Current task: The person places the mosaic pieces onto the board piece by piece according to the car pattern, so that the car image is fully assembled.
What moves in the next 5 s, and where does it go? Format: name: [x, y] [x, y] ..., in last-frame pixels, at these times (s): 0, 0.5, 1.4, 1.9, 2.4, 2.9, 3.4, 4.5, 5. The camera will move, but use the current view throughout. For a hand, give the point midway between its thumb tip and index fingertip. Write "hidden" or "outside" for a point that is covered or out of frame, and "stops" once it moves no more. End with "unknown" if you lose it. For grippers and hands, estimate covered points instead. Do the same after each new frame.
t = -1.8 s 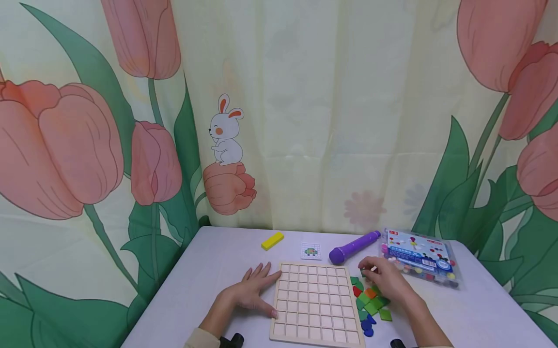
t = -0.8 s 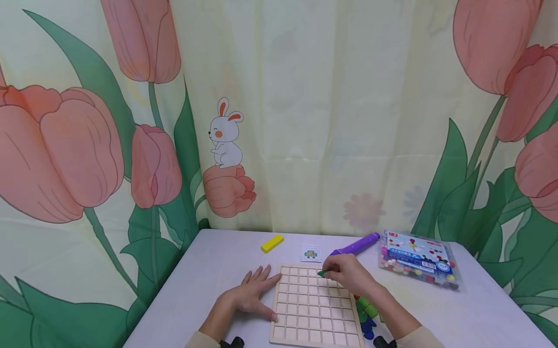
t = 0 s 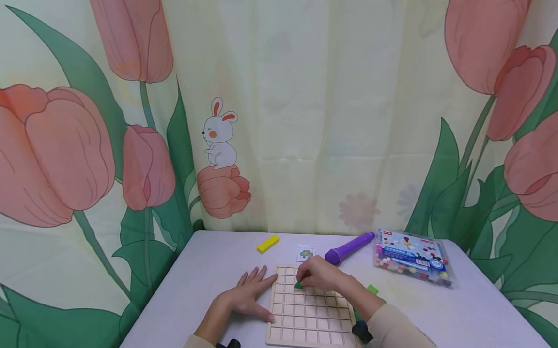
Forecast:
right hand: [303, 287] [302, 292] [302, 293] [304, 289] [326, 271] [350, 272] [366, 277] [375, 291] [376, 288]

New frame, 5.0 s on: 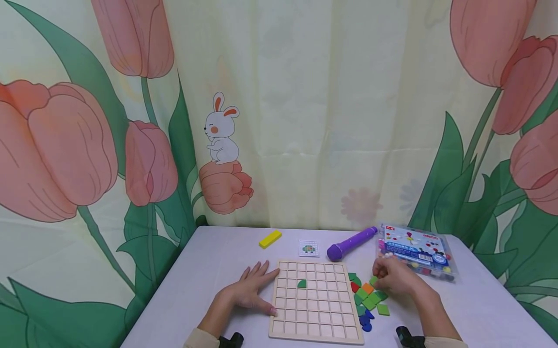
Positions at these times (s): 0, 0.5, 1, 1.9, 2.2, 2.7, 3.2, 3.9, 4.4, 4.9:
light green square tile: [373, 281] [363, 270] [348, 265] [324, 265] [316, 269] [313, 279] [310, 282] stops
right hand: [378, 283] [366, 272] [352, 267] [327, 269] [319, 273] [316, 282] [315, 286] [315, 287] [323, 270] [344, 261]

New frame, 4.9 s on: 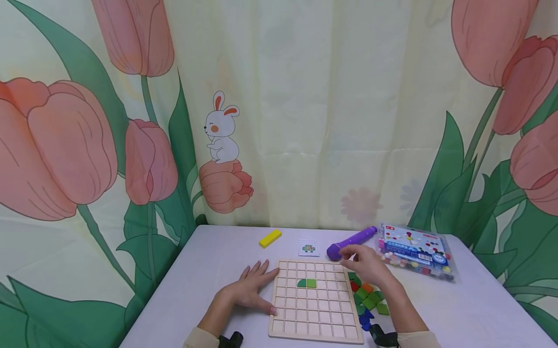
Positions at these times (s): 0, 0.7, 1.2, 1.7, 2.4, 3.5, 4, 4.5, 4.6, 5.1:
dark green quarter-circle tile: [352, 276] [352, 276] [352, 276] [352, 275] [346, 260] [328, 267] [321, 272] [322, 279] stops
right hand: [344, 261] [352, 270] [353, 277] [354, 278] [348, 263] [331, 266] [324, 271] [324, 279] stops

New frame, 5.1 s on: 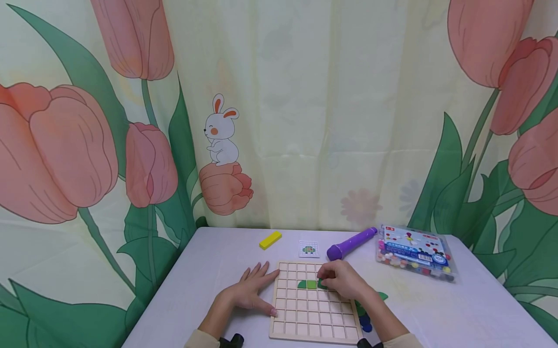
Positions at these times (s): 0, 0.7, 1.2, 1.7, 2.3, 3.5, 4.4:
right hand: [323, 283] [322, 287] [323, 286] [333, 273] [350, 268] [360, 283] [360, 281]

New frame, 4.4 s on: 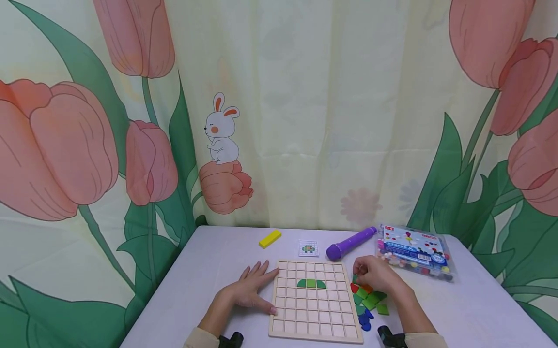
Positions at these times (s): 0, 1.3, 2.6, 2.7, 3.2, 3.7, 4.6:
dark green quarter-circle tile: [356, 277] [327, 266] [293, 288] [292, 289] stops
right hand: [359, 280] [332, 266] [296, 288] [295, 290] [292, 295] [293, 296] [309, 276]

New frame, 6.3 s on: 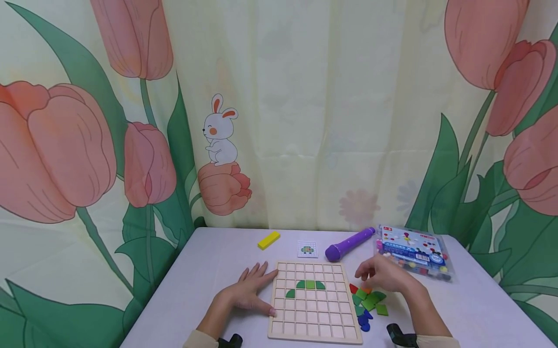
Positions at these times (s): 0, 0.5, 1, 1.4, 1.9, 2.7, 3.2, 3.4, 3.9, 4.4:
light green square tile: [361, 295] [360, 293] [360, 292] [360, 293] [352, 277] [334, 270] [320, 265] [313, 267] [303, 271] [301, 284]
right hand: [363, 286] [365, 295] [365, 295] [364, 293] [355, 280] [337, 272] [324, 268] [316, 270] [307, 275] [303, 289]

